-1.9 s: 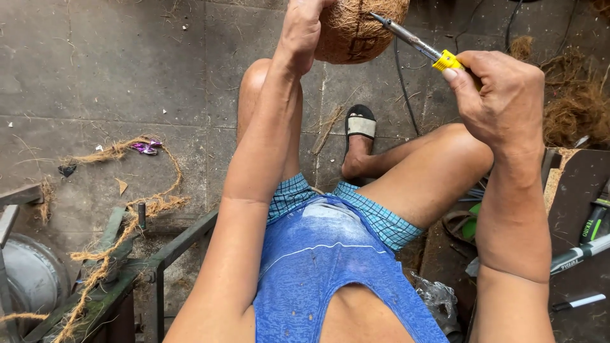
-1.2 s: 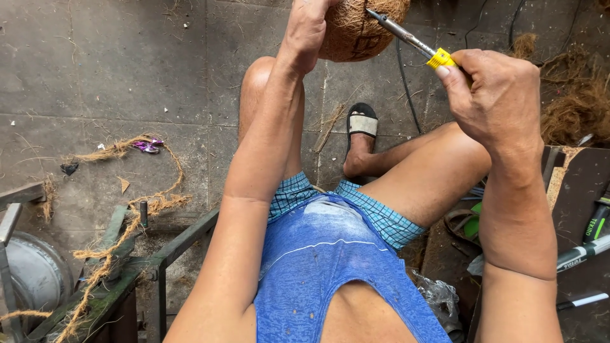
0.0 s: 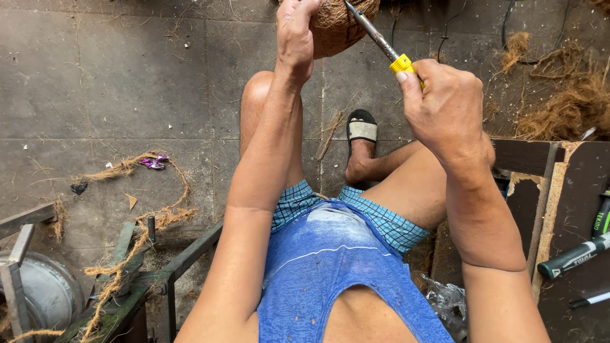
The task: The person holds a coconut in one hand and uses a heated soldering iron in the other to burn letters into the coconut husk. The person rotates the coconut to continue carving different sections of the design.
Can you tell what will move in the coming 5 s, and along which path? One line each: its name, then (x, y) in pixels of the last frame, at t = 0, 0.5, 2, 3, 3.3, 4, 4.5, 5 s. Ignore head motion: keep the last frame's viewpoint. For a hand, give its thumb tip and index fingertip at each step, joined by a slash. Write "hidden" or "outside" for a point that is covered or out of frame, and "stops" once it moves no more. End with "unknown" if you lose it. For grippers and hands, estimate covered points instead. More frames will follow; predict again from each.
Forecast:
brown husked coconut: (334, 14) (333, 14) (334, 15) (338, 6) (342, 9) (353, 18) (357, 20) (360, 24)
yellow-handled soldering iron: (394, 56) (393, 56) (399, 57) (405, 48) (413, 41) (449, 21) (440, 22) (442, 20)
left hand: (315, 0)/(315, 13) outside/(316, 7) (316, 1)/(316, 8) outside outside outside/(319, 7) (321, 1)/(322, 10) (324, 3)/(331, 5)
right hand: (404, 72)/(416, 85) (402, 72)/(416, 84) (408, 72)/(418, 79) (416, 62)/(432, 73) (427, 53)/(448, 62) (466, 26)/(476, 20) (459, 27)/(467, 17) (461, 23)/(471, 19)

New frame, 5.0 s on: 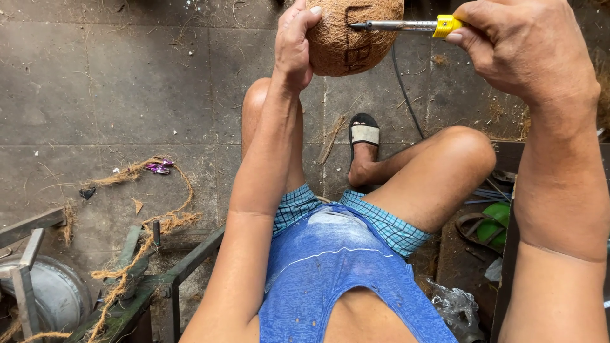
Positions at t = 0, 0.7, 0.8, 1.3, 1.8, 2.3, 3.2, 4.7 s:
yellow-handled soldering iron: (434, 26) (435, 29) (436, 29) (436, 29) (440, 30) (441, 30) (445, 32) (452, 35)
left hand: (317, 12)/(325, 14) (318, 12)/(319, 20) (318, 12)/(318, 22) (318, 13)/(315, 24) (319, 13)/(309, 28) (319, 14)/(309, 28) (320, 15)/(307, 30) (321, 14)/(305, 32)
right hand: (452, 28)/(462, 25) (455, 32)/(461, 29) (456, 33)/(461, 29) (456, 34)/(461, 31) (459, 36)/(463, 32) (458, 35)/(465, 31) (464, 38)/(468, 32) (467, 39)/(480, 35)

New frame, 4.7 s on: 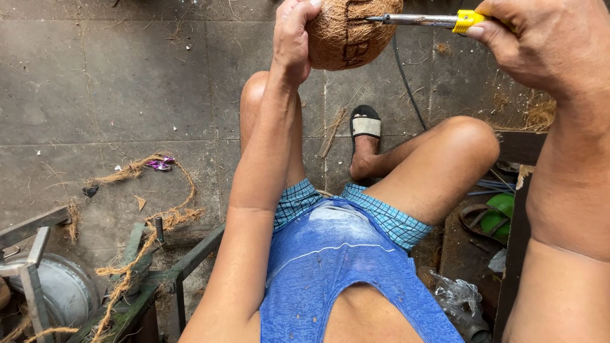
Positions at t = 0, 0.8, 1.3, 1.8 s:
right hand: (470, 25)/(484, 21) (472, 30)/(500, 40) (471, 30)/(501, 42) (473, 30)/(504, 44)

